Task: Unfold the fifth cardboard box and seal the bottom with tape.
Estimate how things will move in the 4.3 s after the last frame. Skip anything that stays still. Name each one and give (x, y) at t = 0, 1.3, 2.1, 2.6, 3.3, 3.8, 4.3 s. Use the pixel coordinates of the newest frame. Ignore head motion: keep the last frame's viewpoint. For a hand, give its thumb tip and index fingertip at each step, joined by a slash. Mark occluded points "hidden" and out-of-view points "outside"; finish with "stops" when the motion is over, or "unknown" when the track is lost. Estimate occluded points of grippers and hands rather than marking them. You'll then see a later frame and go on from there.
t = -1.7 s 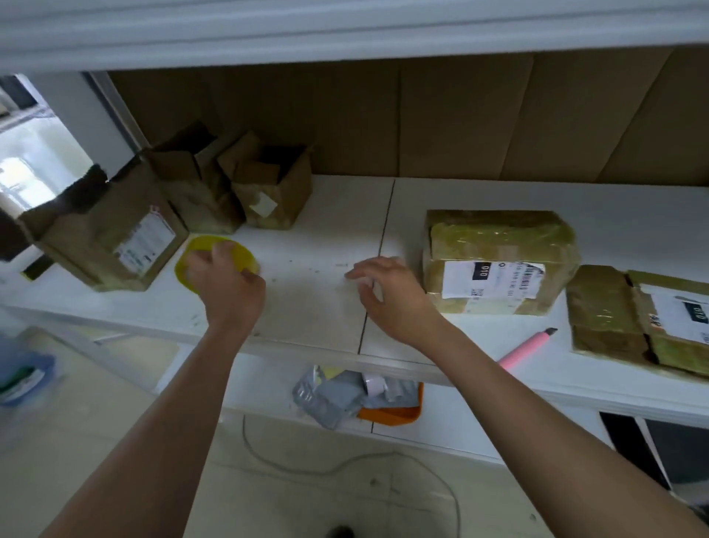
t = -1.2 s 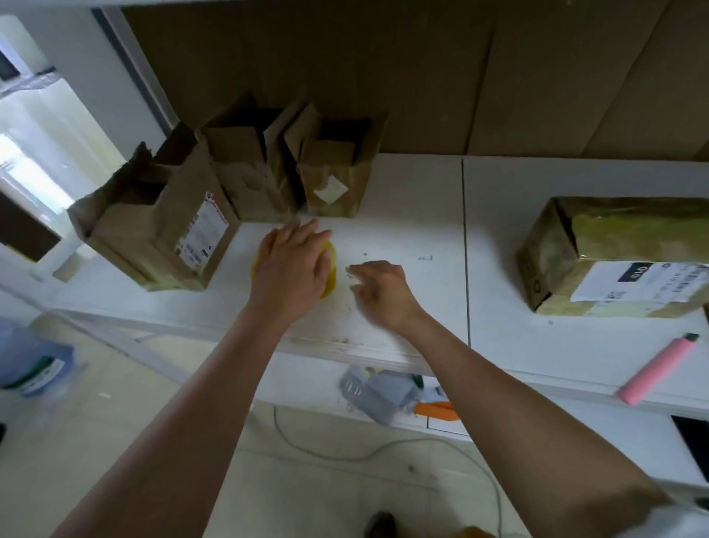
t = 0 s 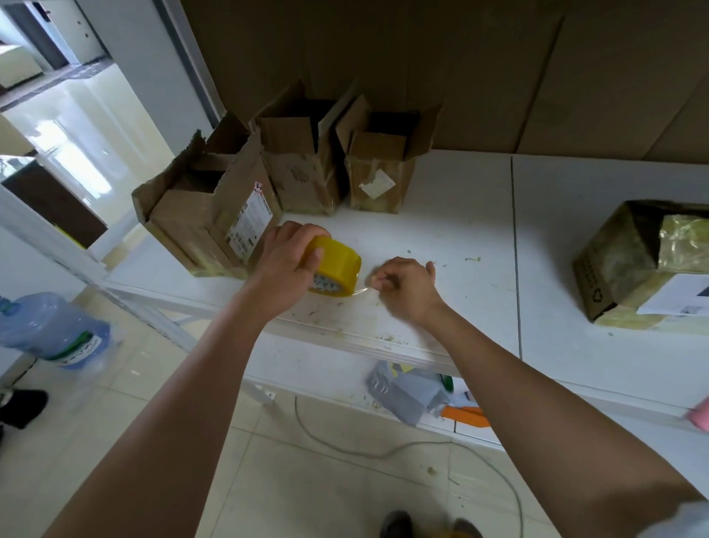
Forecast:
yellow packing tape roll: (328, 267) (698, 152) outside outside outside outside outside
left hand: (317, 247)/(326, 235) (699, 123)/outside outside/(678, 183) outside/(708, 165) outside/(703, 167) outside/(703, 162) outside/(694, 168)
right hand: (383, 281)/(369, 290) outside outside outside outside outside outside

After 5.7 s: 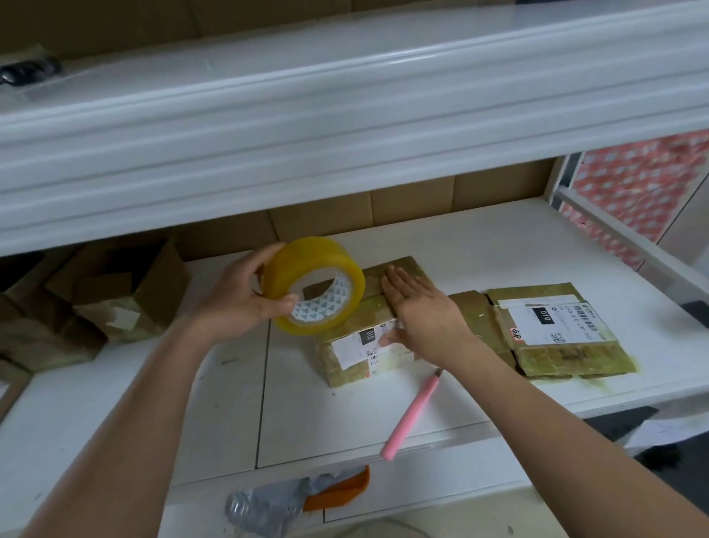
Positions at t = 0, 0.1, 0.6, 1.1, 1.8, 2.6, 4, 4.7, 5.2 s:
yellow packing tape roll: (314, 286) (312, 283) (277, 307) (261, 325) (264, 365) (301, 366) (286, 398) stops
small taped cardboard box with shipping label: (371, 322) (371, 322) (360, 326) (358, 321) (355, 318) (363, 298) (359, 295) stops
pink utility knife: (411, 416) (411, 416) (411, 416) (411, 416) (411, 416) (411, 416) (411, 416) (419, 383) (341, 346)
left hand: (297, 293)/(284, 237) (299, 288)/(283, 233) (262, 310)/(256, 254) (248, 331)/(242, 275) (254, 377)/(243, 324) (314, 313)/(316, 323) (307, 331)/(303, 337) (296, 337)/(298, 342) (289, 340)/(296, 343)
right hand: (372, 333)/(381, 266) (366, 335)/(376, 262) (357, 336)/(355, 277) (366, 327)/(351, 274) (375, 322)/(351, 275) (335, 327)/(338, 283) (354, 296)/(350, 270) (398, 372)/(397, 370) (321, 348)/(308, 340)

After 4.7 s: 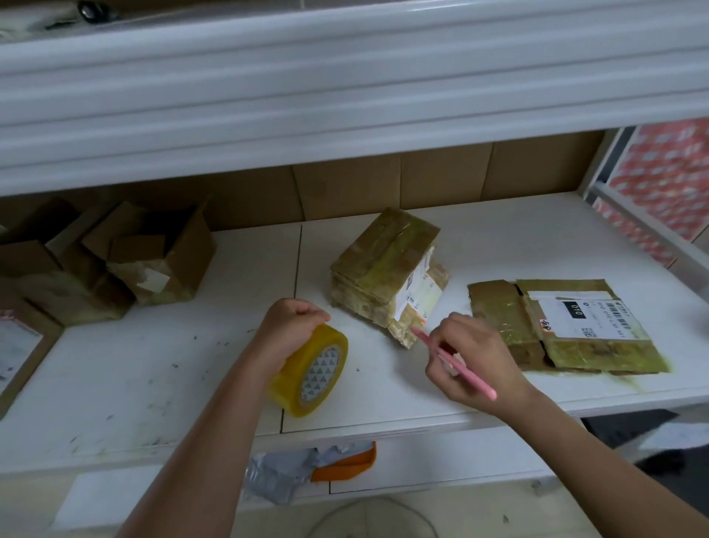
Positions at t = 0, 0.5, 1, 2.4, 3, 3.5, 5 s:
yellow packing tape roll: (310, 371) (311, 370) (306, 369) (285, 383) (175, 377) (186, 372) (185, 367)
small taped cardboard box with shipping label: (389, 274) (389, 274) (389, 274) (389, 274) (389, 274) (389, 274) (367, 272)
pink utility knife: (454, 364) (376, 322) (431, 308) (446, 347) stops
left hand: (328, 310)/(329, 315) (320, 312)/(328, 316) (310, 312)/(318, 315) (277, 327)/(267, 301) (208, 368)/(201, 327) (217, 331)/(220, 313) (360, 283)/(371, 291)
right hand: (433, 351)/(432, 349) (357, 321)/(343, 313) (402, 293)/(388, 287) (319, 327)/(328, 348) (282, 334)/(296, 351) (295, 345)/(303, 336) (374, 291)/(385, 287)

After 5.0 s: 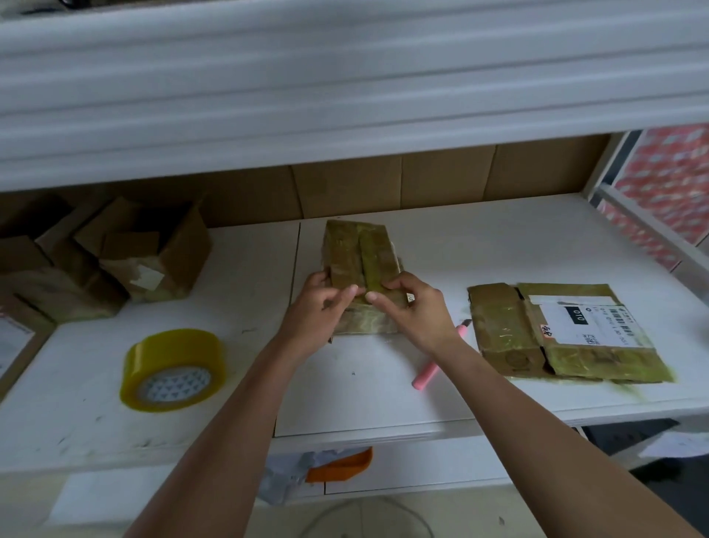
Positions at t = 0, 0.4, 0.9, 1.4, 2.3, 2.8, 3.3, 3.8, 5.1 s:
small taped cardboard box with shipping label: (362, 274) (361, 275) (352, 276) (329, 288) (334, 303) stops
left hand: (355, 285)/(366, 293) (366, 309)/(364, 291) (334, 328)/(348, 298) (337, 331)/(327, 305) (327, 348)/(328, 322) (330, 353)/(325, 315) (282, 357)/(293, 310) (206, 350)/(199, 321) (212, 357)/(201, 331)
right hand: (368, 294)/(380, 289) (369, 311)/(384, 288) (337, 312)/(376, 289) (332, 336)/(351, 295) (349, 346)/(354, 314) (333, 358)/(355, 318) (359, 352)/(353, 295) (265, 368)/(245, 357) (286, 327)/(283, 333)

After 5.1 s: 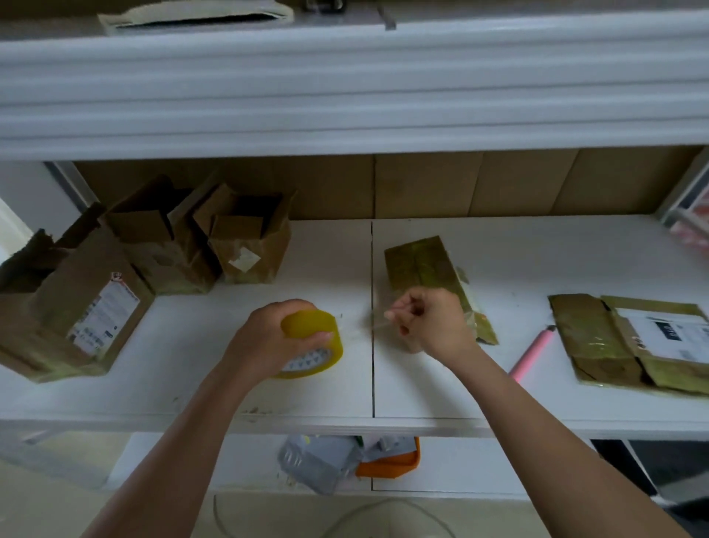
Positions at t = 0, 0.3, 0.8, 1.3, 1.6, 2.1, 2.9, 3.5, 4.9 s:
yellow packing tape roll: (302, 344) (340, 347) (339, 342) (345, 340) (353, 337) (352, 338) (354, 339) (366, 341) (333, 359)
pink utility knife: (532, 354) (532, 354) (532, 354) (532, 354) (532, 354) (532, 354) (532, 354) (532, 354) (518, 366)
left hand: (331, 334)/(316, 310) (389, 319)/(358, 313) (387, 308)/(360, 314) (394, 311)/(366, 320) (407, 313)/(391, 317) (408, 313)/(393, 314) (407, 314)/(390, 322) (398, 298)/(382, 306) (378, 317)/(366, 326)
right hand: (393, 313)/(396, 318) (458, 296)/(463, 298) (474, 296)/(479, 303) (475, 301)/(480, 307) (480, 315)/(486, 321) (478, 311)/(497, 305) (448, 339)/(454, 304) (424, 324)/(427, 313) (549, 385)/(545, 372)

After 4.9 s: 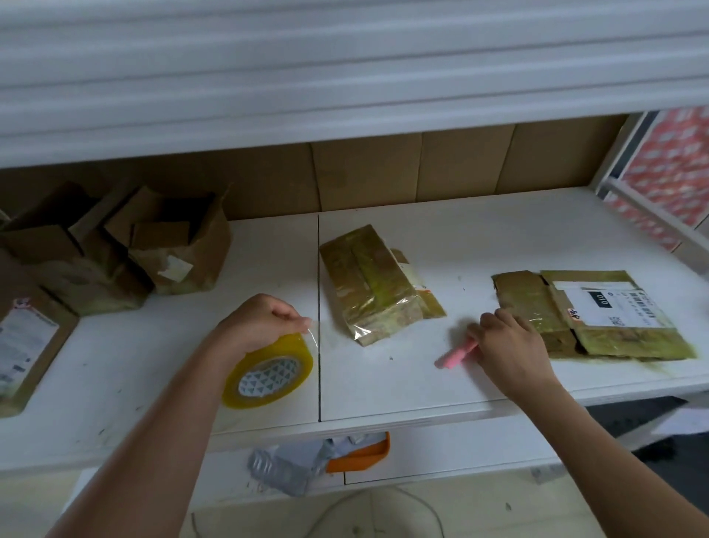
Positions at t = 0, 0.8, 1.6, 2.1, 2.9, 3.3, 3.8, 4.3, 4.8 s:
yellow packing tape roll: (268, 368) (264, 370) (257, 372) (260, 372) (244, 379) (248, 374) (225, 369) (208, 370) (211, 369)
pink utility knife: (463, 351) (377, 317) (391, 297) (461, 345) stops
left hand: (315, 319)/(305, 329) (304, 320)/(302, 325) (288, 316)/(285, 318) (299, 317)/(296, 323) (280, 331)/(280, 335) (286, 322)/(284, 319) (230, 322)/(220, 357) (262, 333)/(218, 330) (265, 332)/(232, 318)
right hand: (493, 365)/(488, 354) (359, 311)/(347, 307) (373, 288)/(360, 278) (478, 344)/(469, 308) (295, 336)/(290, 338) (300, 322)/(292, 336) (296, 333)/(289, 339) (287, 351)/(301, 338) (297, 341)/(300, 328)

